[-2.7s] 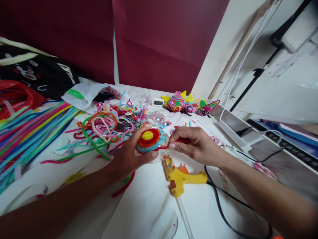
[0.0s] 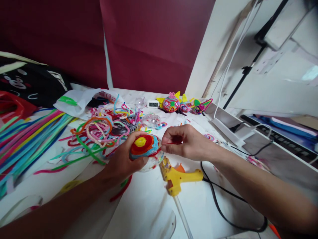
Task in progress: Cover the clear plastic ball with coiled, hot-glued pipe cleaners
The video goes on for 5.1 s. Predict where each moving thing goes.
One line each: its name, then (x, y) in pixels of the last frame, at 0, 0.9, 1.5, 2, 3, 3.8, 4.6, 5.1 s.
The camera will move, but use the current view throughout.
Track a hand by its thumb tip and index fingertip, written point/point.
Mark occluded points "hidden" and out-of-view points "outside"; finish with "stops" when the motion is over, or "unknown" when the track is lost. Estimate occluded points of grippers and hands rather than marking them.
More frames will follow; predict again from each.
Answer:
clear plastic ball with coiled pipe cleaners: (146, 150) (147, 152) (147, 152) (148, 155) (150, 161) stops
red pipe cleaner: (159, 151) (162, 153) (161, 154) (162, 158) (161, 164) (161, 163) (159, 168) (158, 167)
left hand: (147, 156)/(147, 137) (147, 159)/(148, 138) (147, 159)/(148, 138) (148, 164)/(151, 140) (149, 170)/(156, 147) (152, 167)/(155, 145) (151, 170)/(156, 148) (152, 168)/(156, 148)
right hand: (163, 149)/(167, 150) (162, 157)/(169, 154) (160, 161)/(169, 156) (160, 163)/(169, 157) (163, 171)/(169, 151) (169, 162)/(164, 164) (166, 168)/(166, 163) (164, 165)/(160, 165)

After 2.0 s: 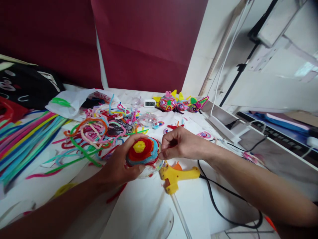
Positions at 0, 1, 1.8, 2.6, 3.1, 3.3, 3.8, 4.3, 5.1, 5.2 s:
clear plastic ball with coiled pipe cleaners: (145, 155) (146, 161) (145, 160) (145, 162) (144, 162) (144, 163) (145, 166) (144, 165) (144, 162) (144, 162)
red pipe cleaner: (158, 158) (157, 164) (157, 163) (155, 168) (154, 167) (154, 168) (154, 170) (154, 168) (152, 165) (152, 164)
left hand: (144, 164)/(147, 140) (145, 170)/(152, 147) (147, 167)/(151, 144) (147, 170)/(152, 147) (148, 168)/(152, 147) (148, 169)/(153, 147) (148, 172)/(154, 150) (148, 170)/(154, 151) (148, 166)/(152, 149) (148, 166)/(151, 150)
right hand: (155, 163)/(165, 156) (159, 170)/(165, 151) (165, 162)/(160, 164) (162, 168)/(162, 162) (160, 164)/(156, 164) (158, 166)/(156, 170) (165, 168)/(160, 173) (166, 166)/(160, 169) (157, 167)/(160, 171) (157, 167)/(160, 172)

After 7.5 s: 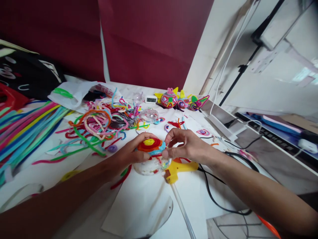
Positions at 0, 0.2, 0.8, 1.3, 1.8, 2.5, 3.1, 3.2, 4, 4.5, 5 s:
clear plastic ball with coiled pipe cleaners: (150, 154) (150, 154) (150, 153) (153, 150) (152, 149) (150, 148) (139, 133) (140, 133) (142, 137) (141, 136) (143, 138)
red pipe cleaner: (159, 156) (158, 156) (167, 152) (167, 153) (164, 154) (161, 153) (163, 130) (163, 129) (166, 135) (165, 134) (165, 138)
yellow hot glue gun: (174, 169) (174, 169) (174, 169) (174, 169) (174, 169) (174, 169) (174, 169) (174, 169) (179, 161) (174, 162) (197, 154)
left hand: (152, 156)/(156, 140) (155, 155)/(157, 142) (152, 158)/(153, 132) (152, 158)/(153, 135) (155, 154)/(155, 133) (156, 155)/(153, 133) (148, 134)/(142, 122) (148, 134)/(143, 123) (146, 139)/(140, 125) (147, 140)/(140, 124) (151, 144)/(141, 126)
right hand: (160, 160)/(168, 146) (158, 161)/(166, 146) (165, 174)/(160, 141) (162, 165)/(160, 139) (156, 165)/(159, 140) (162, 159)/(163, 140) (201, 178)/(197, 162) (201, 184)/(196, 162) (197, 154)/(189, 145) (178, 164)/(172, 160) (188, 167)/(184, 158)

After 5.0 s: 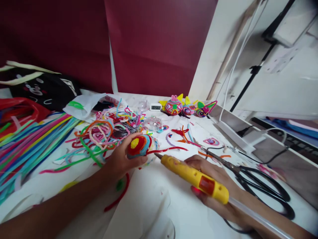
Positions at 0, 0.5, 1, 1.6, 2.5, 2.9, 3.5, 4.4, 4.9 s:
red pipe cleaner: (166, 149) (174, 155) (173, 156) (171, 157) (173, 158) (173, 157) (174, 157) (159, 163) (159, 163)
yellow hot glue gun: (194, 177) (187, 174) (185, 175) (186, 172) (189, 170) (189, 171) (193, 165) (194, 164) (195, 164)
left hand: (150, 156)/(142, 135) (153, 162)/(146, 137) (153, 163)/(147, 139) (154, 164)/(147, 139) (153, 164)/(146, 139) (153, 163)/(146, 139) stops
right hand: (190, 187)/(185, 176) (187, 184)/(184, 178) (186, 186)/(185, 181) (185, 186)/(186, 183) (186, 184)/(187, 182) (187, 183)/(187, 183) (190, 179)/(191, 181) stops

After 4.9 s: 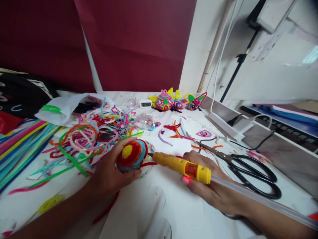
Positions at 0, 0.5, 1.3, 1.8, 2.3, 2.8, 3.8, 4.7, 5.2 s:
clear plastic ball with coiled pipe cleaners: (135, 157) (135, 159) (135, 158) (136, 161) (136, 159) (135, 158) (136, 160) (127, 148) (132, 154)
red pipe cleaner: (151, 164) (152, 166) (153, 167) (154, 171) (152, 168) (149, 166) (153, 168) (155, 145) (155, 160)
yellow hot glue gun: (181, 167) (182, 164) (182, 163) (183, 164) (184, 167) (184, 174) (185, 163) (169, 191) (171, 191)
left hand: (141, 167)/(135, 139) (142, 170)/(136, 141) (142, 170)/(136, 143) (142, 174)/(137, 143) (142, 171)/(137, 141) (142, 169)/(137, 141) (143, 170)/(137, 142) (134, 154)/(126, 133) (140, 163)/(132, 138)
right hand: (181, 177)/(185, 178) (182, 174)/(189, 177) (183, 173)/(192, 177) (182, 174)/(192, 177) (184, 177)/(190, 178) (184, 185)/(185, 185) (185, 174)/(191, 175) (184, 193)/(171, 183) (162, 161)/(158, 155)

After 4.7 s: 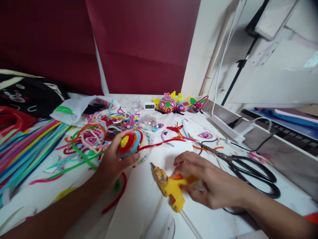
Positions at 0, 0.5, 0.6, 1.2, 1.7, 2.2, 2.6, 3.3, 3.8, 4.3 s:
clear plastic ball with coiled pipe cleaners: (135, 145) (139, 151) (138, 151) (141, 154) (143, 158) (144, 163) (145, 162) (143, 165) (144, 153) (144, 150)
red pipe cleaner: (160, 143) (161, 156) (160, 156) (157, 150) (158, 151) (162, 153) (166, 151) (186, 138) stops
left hand: (141, 151)/(133, 132) (147, 159)/(139, 136) (147, 159)/(139, 136) (147, 163)/(142, 139) (146, 170)/(144, 140) (145, 176)/(145, 143) (144, 179)/(147, 145) (133, 176)/(143, 145) (135, 157)/(137, 136) (141, 158)/(140, 133)
right hand: (187, 187)/(175, 178) (167, 157)/(163, 151) (166, 157)/(163, 154) (155, 154)/(162, 150) (153, 156)/(163, 151) (156, 161)/(163, 155) (160, 166)/(162, 151) (156, 173)/(145, 141) (151, 168)/(147, 139) (147, 162)/(151, 135)

